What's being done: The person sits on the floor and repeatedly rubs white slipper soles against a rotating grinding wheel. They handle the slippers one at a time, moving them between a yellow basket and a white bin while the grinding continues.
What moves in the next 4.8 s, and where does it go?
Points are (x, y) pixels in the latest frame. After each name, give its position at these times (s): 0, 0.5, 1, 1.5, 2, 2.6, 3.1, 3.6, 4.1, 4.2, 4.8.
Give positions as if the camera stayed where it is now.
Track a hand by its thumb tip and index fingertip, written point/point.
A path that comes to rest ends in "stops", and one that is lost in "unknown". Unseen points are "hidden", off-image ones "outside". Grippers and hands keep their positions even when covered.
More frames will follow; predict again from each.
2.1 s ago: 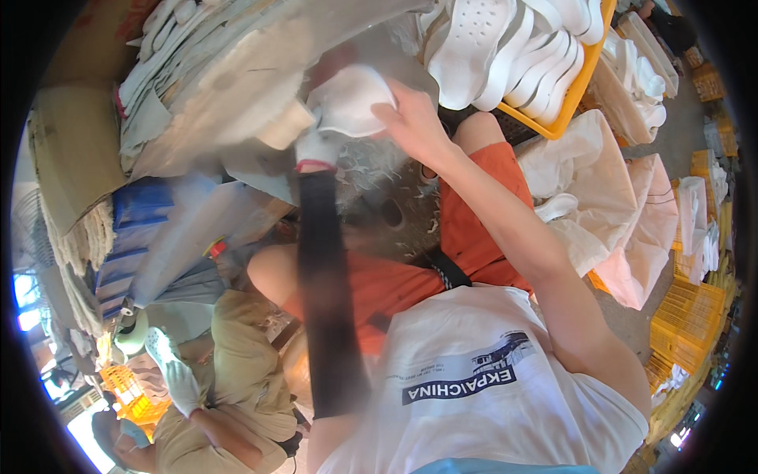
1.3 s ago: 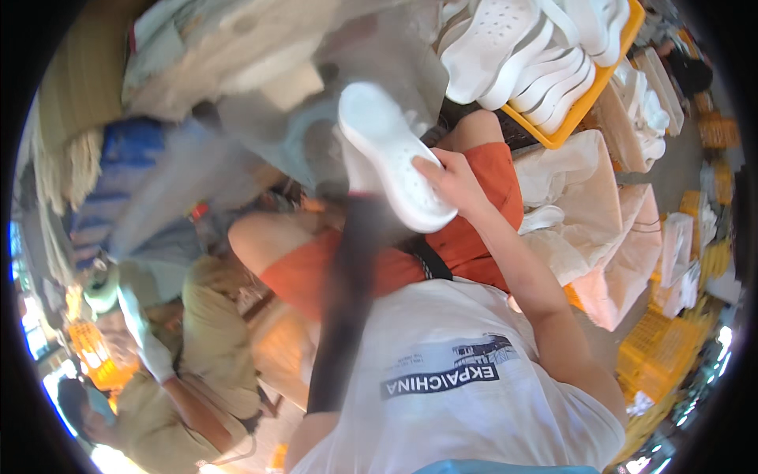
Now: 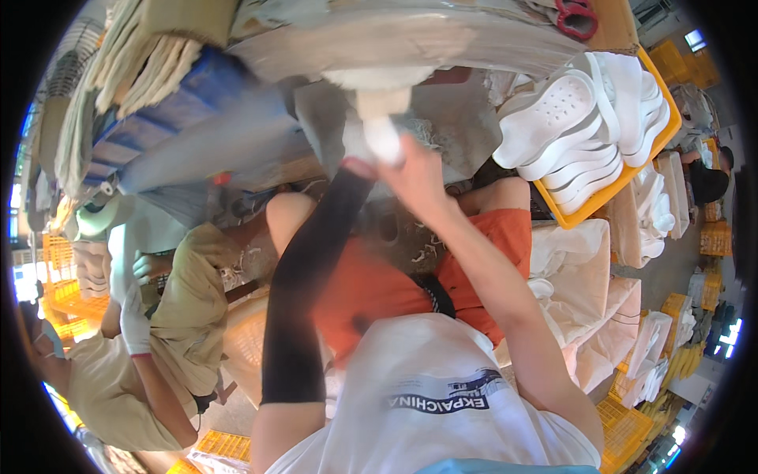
white perforated slipper sole: (381, 137) (401, 157) (393, 131) (412, 185) (439, 145) (394, 132) (405, 166) (428, 164) (398, 180) (387, 151) (540, 232)
left hand: (383, 117)/(392, 116) (385, 118)/(402, 120) (373, 115)/(396, 114) (365, 122)/(390, 119) (414, 119)/(425, 113) (378, 127)/(392, 122) (379, 121)/(394, 122) (374, 109)/(392, 106) (339, 116)/(364, 107) (334, 110)/(365, 102) (538, 155)/(527, 141)
right hand: (387, 178)/(400, 157) (394, 171)/(412, 149) (383, 149)/(403, 136) (396, 176)/(408, 146) (426, 104)/(444, 107) (380, 156)/(401, 134) (413, 187)/(422, 175) (383, 148)/(393, 130) (415, 189)/(414, 172) (395, 158)/(399, 149) (571, 119)/(575, 121)

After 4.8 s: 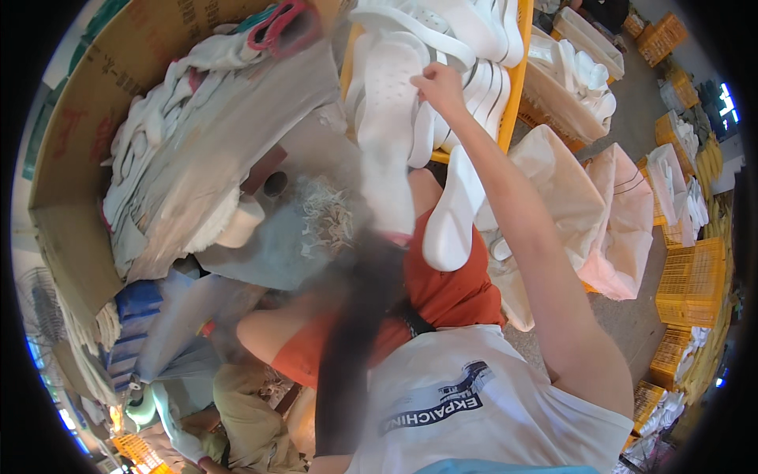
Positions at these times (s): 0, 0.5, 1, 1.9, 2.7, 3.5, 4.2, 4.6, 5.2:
white perforated slipper sole: (454, 211) (450, 217) (513, 242) stops
white perforated slipper sole: (390, 101) (476, 105) (455, 123) (289, 201) (285, 198) (306, 228) (311, 205) (308, 244) (295, 236)
left hand: (397, 150)/(385, 143) (449, 115)/(438, 73) (442, 119)/(433, 80) (279, 209)/(277, 214) (263, 210)/(264, 212) (296, 218)/(296, 207) (293, 204)/(304, 185) (288, 225)/(284, 226) (275, 223)/(285, 205)
right hand: (418, 82)/(425, 79) (462, 187)/(485, 168) (482, 137)/(493, 109) (288, 186)/(297, 162) (304, 191)/(296, 186) (305, 239)/(312, 203) (345, 217)/(335, 186) (314, 270)/(317, 244) (289, 266)/(292, 244)

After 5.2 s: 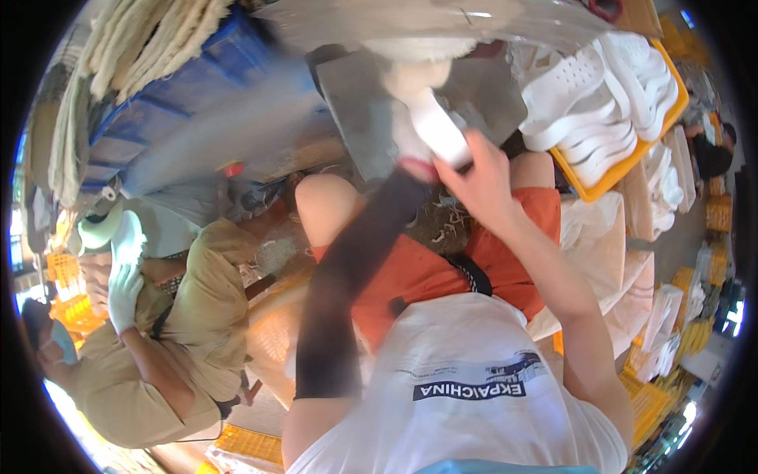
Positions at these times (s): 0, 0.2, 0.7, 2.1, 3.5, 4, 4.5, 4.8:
white perforated slipper sole: (437, 128) (412, 109) (403, 118) (402, 118) (400, 102) (448, 162) (415, 173) (384, 166)
left hand: (404, 104)/(424, 96) (389, 100)/(406, 94) (393, 100)/(409, 92) (398, 98)/(401, 92) (394, 89)/(406, 83) (404, 106)/(413, 94) (431, 124)/(424, 102) (448, 124)/(416, 96)
right hand: (432, 150)/(450, 132) (412, 127)/(429, 117) (416, 139)/(433, 126) (424, 145)/(435, 128) (415, 124)/(428, 112) (463, 149)/(461, 128) (447, 149)/(440, 137) (418, 124)/(392, 121)

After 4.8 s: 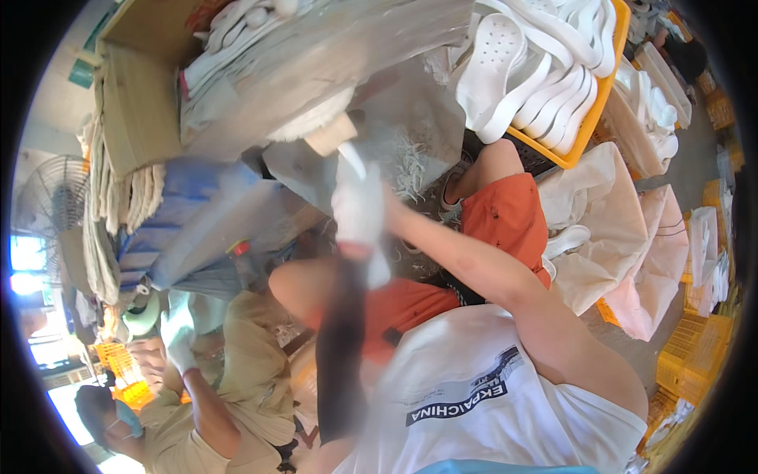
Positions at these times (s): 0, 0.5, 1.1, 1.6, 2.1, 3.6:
white perforated slipper sole: (365, 207) (381, 207) (507, 205) (584, 221) stops
white perforated slipper sole: (568, 26) (568, 26) (545, 14) (506, 121) (390, 115) (381, 125)
left hand: (379, 162)/(349, 146) (315, 176)/(332, 158) (484, 176)/(492, 165) (474, 138)/(481, 130) (364, 123)/(364, 117) (367, 139)/(359, 128)
right hand: (365, 166)/(345, 172) (401, 227)/(394, 195) (552, 67)/(560, 46) (515, 205)/(521, 186) (401, 127)/(416, 106) (405, 132)/(393, 112)

